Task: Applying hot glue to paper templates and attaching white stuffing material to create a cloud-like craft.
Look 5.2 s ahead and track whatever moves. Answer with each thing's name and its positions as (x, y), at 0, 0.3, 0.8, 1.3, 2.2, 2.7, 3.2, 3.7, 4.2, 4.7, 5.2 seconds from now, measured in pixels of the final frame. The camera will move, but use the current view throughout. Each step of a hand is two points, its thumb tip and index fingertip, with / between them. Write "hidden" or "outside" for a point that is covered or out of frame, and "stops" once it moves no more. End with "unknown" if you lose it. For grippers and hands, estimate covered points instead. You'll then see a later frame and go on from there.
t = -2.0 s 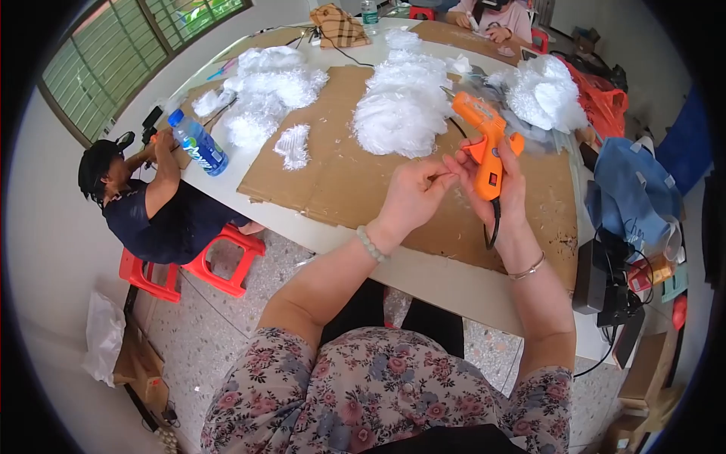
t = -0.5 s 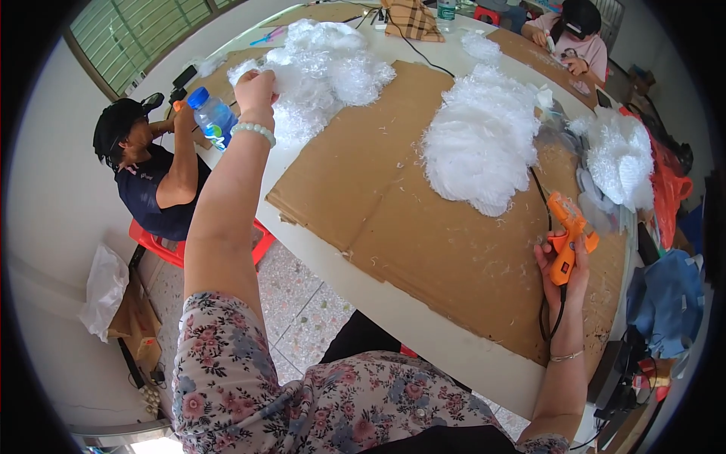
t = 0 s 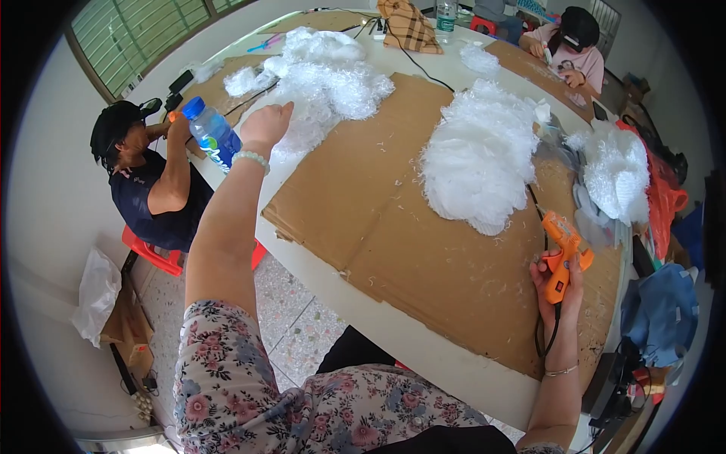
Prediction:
orange hot glue gun: (564, 252) (565, 252) (571, 254) hidden (427, 124) (370, 107) (378, 96) (525, 126) (556, 160) (573, 218) (595, 248)
left hand: (290, 104)/(279, 115) (279, 82)/(270, 79) (297, 79)/(301, 87) (303, 114)/(300, 106) (369, 181)/(373, 168) (331, 159)/(335, 153) (293, 121)/(293, 107) (277, 100)/(278, 100) (281, 96)/(271, 94) (478, 220)/(477, 216) (504, 268)/(503, 269)

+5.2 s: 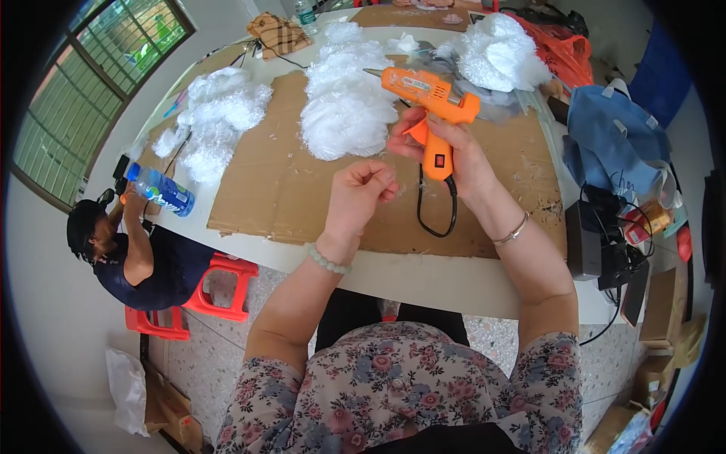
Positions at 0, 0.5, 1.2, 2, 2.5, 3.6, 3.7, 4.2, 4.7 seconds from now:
orange hot glue gun: (433, 101) (475, 93) (482, 154) (468, 203) stops
left hand: (391, 172)/(393, 174) (367, 187)/(379, 195) (354, 195)/(361, 192) (383, 241)/(373, 202) (380, 242)/(356, 190) (356, 233)/(346, 217) (352, 233)/(343, 217) (361, 226)/(356, 216) (361, 220)/(378, 210)
right hand: (432, 115)/(408, 115) (483, 93)/(455, 94) (496, 167)/(489, 143) (387, 243)/(377, 234) (381, 242)/(386, 237) (370, 248)/(370, 236) (367, 242)/(368, 233) (374, 233)/(368, 230) (393, 218)/(394, 214)

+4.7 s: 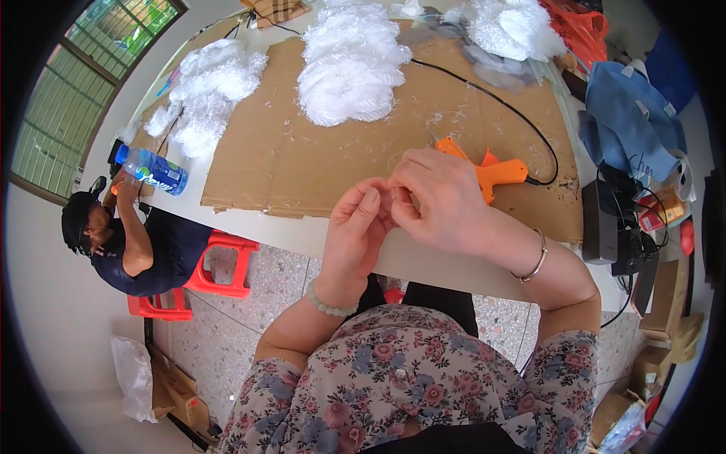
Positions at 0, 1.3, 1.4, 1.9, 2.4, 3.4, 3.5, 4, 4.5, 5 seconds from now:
left hand: (367, 190)/(385, 180) (334, 194)/(371, 174) (331, 193)/(369, 172) (343, 198)/(379, 179) (338, 200)/(373, 178) (343, 199)/(343, 180) (354, 203)/(348, 186) (383, 212)/(372, 190) (293, 169)/(291, 163) (306, 103)/(308, 79)
right hand: (402, 188)/(403, 184) (409, 171)/(408, 166) (404, 175)/(401, 167) (397, 180)/(396, 174) (413, 168)/(414, 166) (397, 188)/(387, 182) (390, 198)/(383, 191) (404, 205)/(404, 203) (398, 214)/(405, 216) (397, 258)/(364, 257)

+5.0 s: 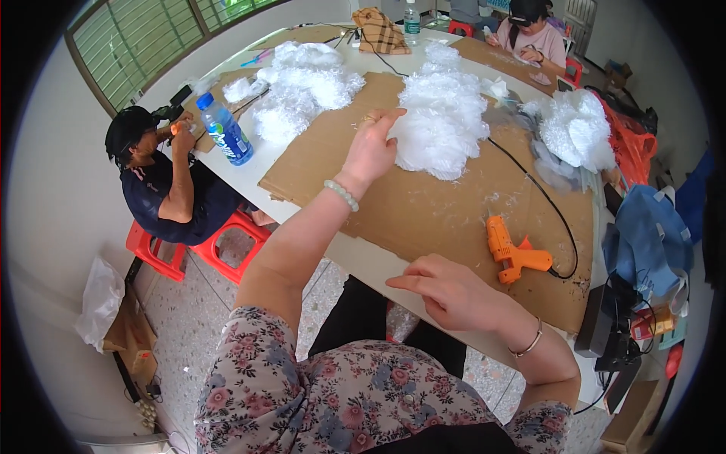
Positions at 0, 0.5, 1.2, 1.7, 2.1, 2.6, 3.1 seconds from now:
white fluffy wing-shaped fabric piece: hidden hidden (409, 112) (424, 210) (444, 191) (546, 206) (494, 258)
left hand: (395, 139)/(405, 119) (422, 118)/(431, 108) (397, 84)/(404, 84) (433, 179)/(438, 167) (440, 214)/(445, 203) (434, 82)/(434, 77) (448, 102)/(445, 92)
right hand: (428, 297)/(404, 286) (429, 263)/(411, 241) (443, 251)/(441, 223) (436, 190)/(437, 173) (467, 141)/(465, 139) (557, 177)/(553, 169) (493, 253)/(488, 241)

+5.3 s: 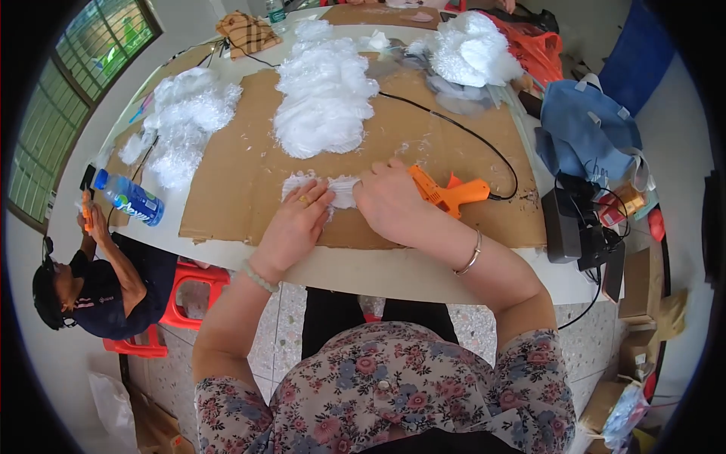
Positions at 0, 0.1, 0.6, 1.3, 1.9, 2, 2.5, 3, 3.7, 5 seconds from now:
white fluffy wing-shaped fabric piece: (328, 191) (341, 189) (298, 196) stops
left hand: (328, 212)/(335, 193) (329, 211)/(338, 191) (325, 163)/(320, 165) (412, 174)/(400, 174) (374, 174)/(380, 157) (368, 175)/(377, 155) (362, 168)/(365, 159) (262, 159)/(260, 157) (346, 203)/(336, 180) (209, 213)/(220, 212)
right hand: (374, 198)/(374, 191) (388, 158)/(389, 155) (511, 74)/(478, 68) (430, 108)/(396, 102) (422, 118)/(388, 108) (420, 121)/(390, 107) (421, 123)/(390, 108) (442, 107)/(410, 103) (407, 133)/(378, 129) (489, 113)/(498, 106)

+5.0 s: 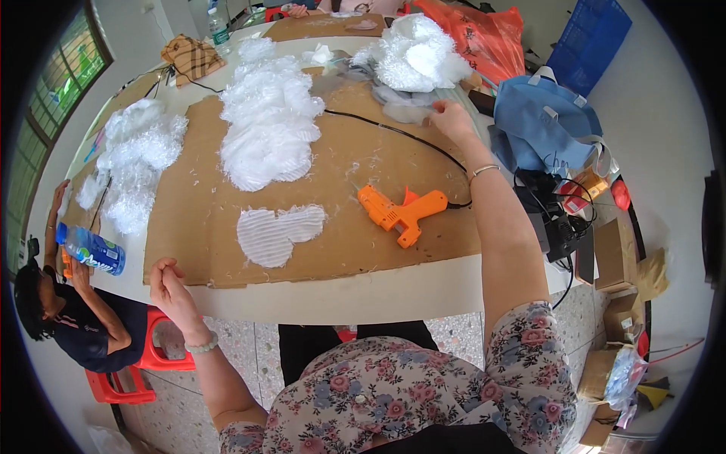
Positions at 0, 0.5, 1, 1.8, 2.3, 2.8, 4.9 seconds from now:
clear plastic wing template: hidden hidden (448, 90) (299, 241) (272, 264) (268, 225) (284, 228)
left hand: (164, 266)/(174, 262) (177, 254)/(177, 248) (162, 251)/(160, 246) (278, 229)/(283, 210) (244, 239)/(245, 225) (248, 211)/(251, 208) (289, 255)/(284, 242)
right hand: (430, 115)/(438, 106) (411, 116)/(420, 112) (453, 70)/(446, 69) (318, 227)/(311, 213) (330, 196)/(319, 193) (342, 184)/(328, 176) (329, 229)/(308, 225)

